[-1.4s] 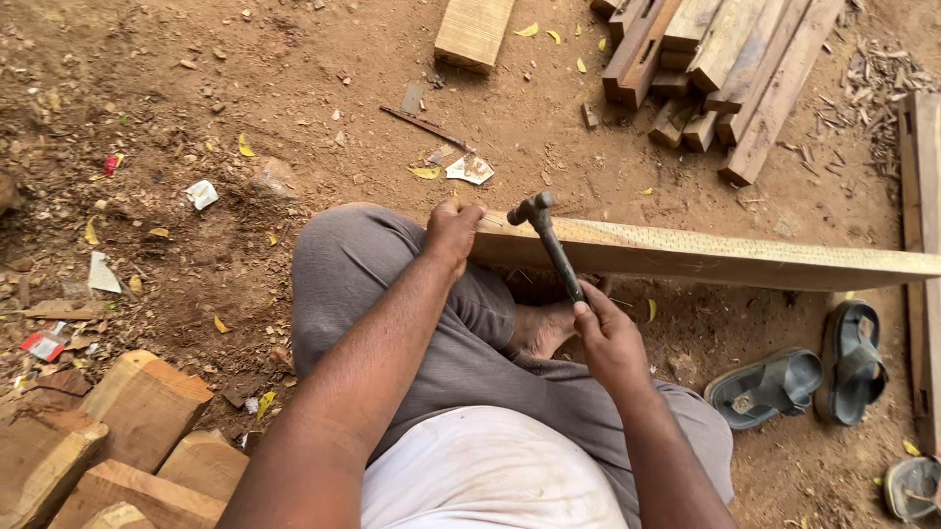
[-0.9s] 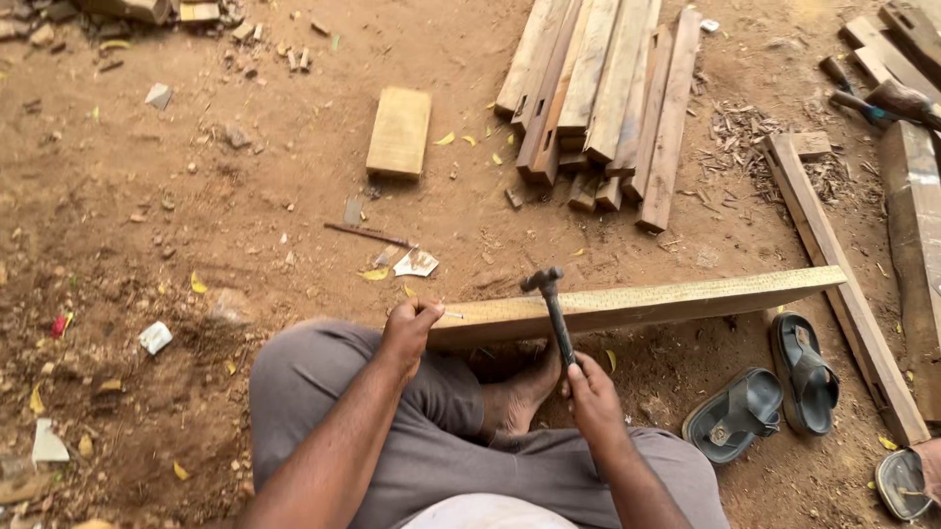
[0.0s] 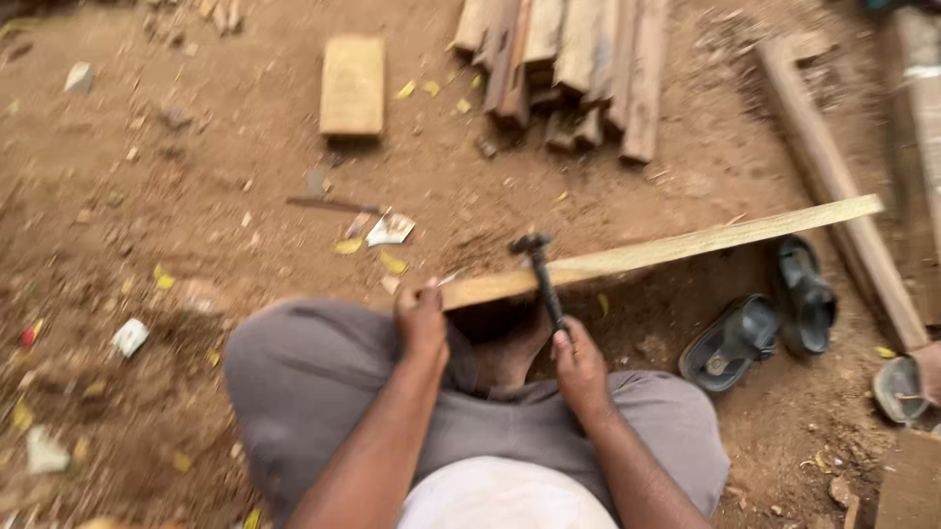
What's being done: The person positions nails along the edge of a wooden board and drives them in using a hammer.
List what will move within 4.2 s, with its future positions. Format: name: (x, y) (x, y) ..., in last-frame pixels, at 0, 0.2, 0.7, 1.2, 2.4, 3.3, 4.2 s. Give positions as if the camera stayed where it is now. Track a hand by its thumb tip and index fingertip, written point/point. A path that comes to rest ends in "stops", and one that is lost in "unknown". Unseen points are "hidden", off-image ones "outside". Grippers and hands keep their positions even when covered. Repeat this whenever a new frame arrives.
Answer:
dark metal hammer: (544, 282) (554, 281) (525, 301) (514, 303) (505, 302) (513, 282) (555, 319)
long pale wooden board: (657, 253) (658, 252) (636, 248) (633, 250) (632, 247) (624, 239) (636, 243)
right hand: (558, 333)/(558, 317) (565, 332)/(560, 318) (552, 355)/(550, 323) (552, 364)/(549, 344) (544, 349)/(543, 325) (547, 334)/(544, 310) (572, 376)/(565, 366)

